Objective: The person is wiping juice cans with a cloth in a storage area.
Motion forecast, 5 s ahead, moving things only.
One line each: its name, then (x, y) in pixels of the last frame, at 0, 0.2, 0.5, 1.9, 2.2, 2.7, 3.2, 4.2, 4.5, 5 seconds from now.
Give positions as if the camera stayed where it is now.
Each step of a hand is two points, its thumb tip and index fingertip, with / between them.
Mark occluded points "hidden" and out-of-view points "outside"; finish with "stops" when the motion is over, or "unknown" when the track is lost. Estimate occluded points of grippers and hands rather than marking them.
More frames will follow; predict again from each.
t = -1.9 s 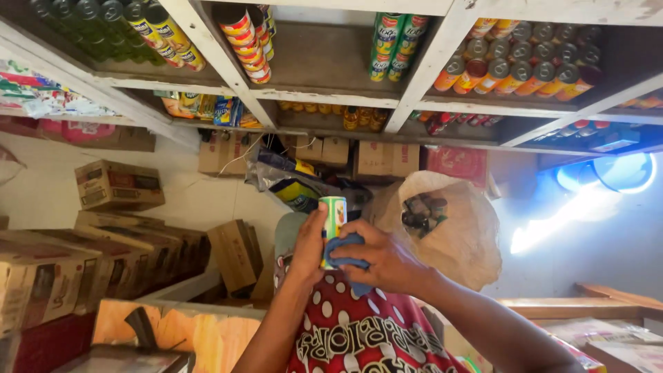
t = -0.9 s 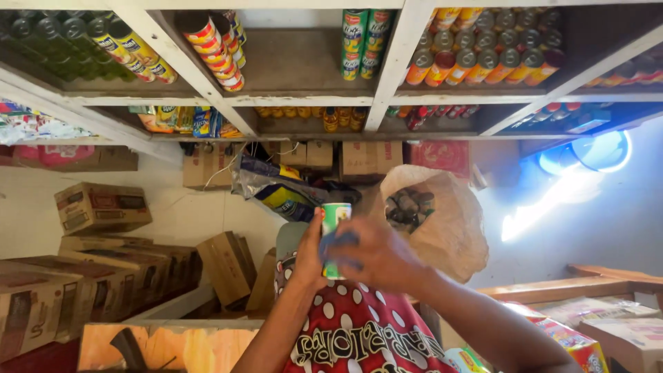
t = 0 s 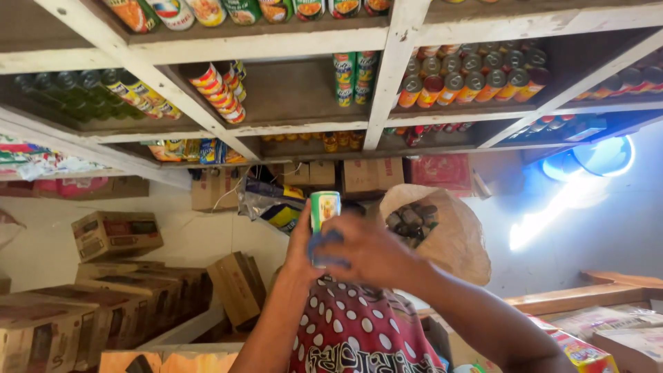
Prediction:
green juice can: (325, 227) (339, 244) (334, 248) (338, 257) (336, 252) (345, 259) (345, 254) (341, 250) (349, 256) (348, 256)
blue cloth: (326, 249) (356, 224) (346, 258) (342, 288) (350, 247) (364, 245) (364, 237) (362, 263) (368, 232) (369, 233)
left hand: (308, 205)/(335, 214) (325, 207)/(344, 225) (315, 216)/(340, 228) (325, 223)/(334, 230) (317, 222)/(339, 228) (334, 231)/(345, 231) (327, 226)/(343, 227) (327, 225)/(342, 225) (335, 225)/(351, 227) (331, 221)/(351, 229)
right hand: (326, 260)/(318, 247) (341, 235)/(343, 211) (339, 268)/(337, 256) (334, 291)/(332, 281) (339, 253)/(338, 238) (351, 248)/(351, 232) (352, 240)/(351, 227) (351, 264)/(354, 253) (354, 235)/(357, 225) (356, 235)/(358, 220)

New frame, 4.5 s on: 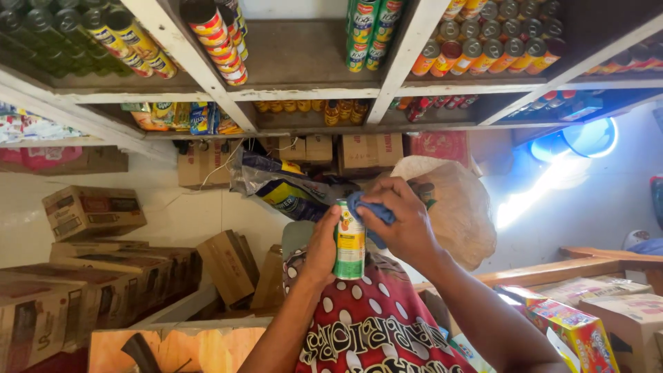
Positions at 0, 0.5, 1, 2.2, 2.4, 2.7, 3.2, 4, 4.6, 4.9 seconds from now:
green juice can: (350, 239) (350, 239) (347, 231) (359, 236) (348, 230) (356, 232) (359, 230) (357, 238) (342, 230) (363, 243)
blue cloth: (372, 214) (373, 215) (365, 229) (383, 214) (361, 262) (373, 225) (367, 248) (380, 223) (359, 267) (387, 217)
left hand: (336, 208)/(352, 210) (333, 203)/(352, 212) (326, 205)/(348, 211) (348, 207)/(364, 214) (334, 204)/(355, 214) (341, 199)/(367, 213) (351, 205)/(369, 210) (336, 205)/(362, 214) (331, 200)/(351, 212) (349, 207)/(365, 218)
right hand: (357, 217)/(361, 207) (359, 217)/(362, 202) (354, 241)/(346, 222) (369, 222)/(368, 208) (353, 266)/(351, 254) (363, 235)/(367, 224) (362, 256)/(367, 245) (362, 227)/(368, 214) (349, 265)/(350, 253) (374, 216)/(379, 201)

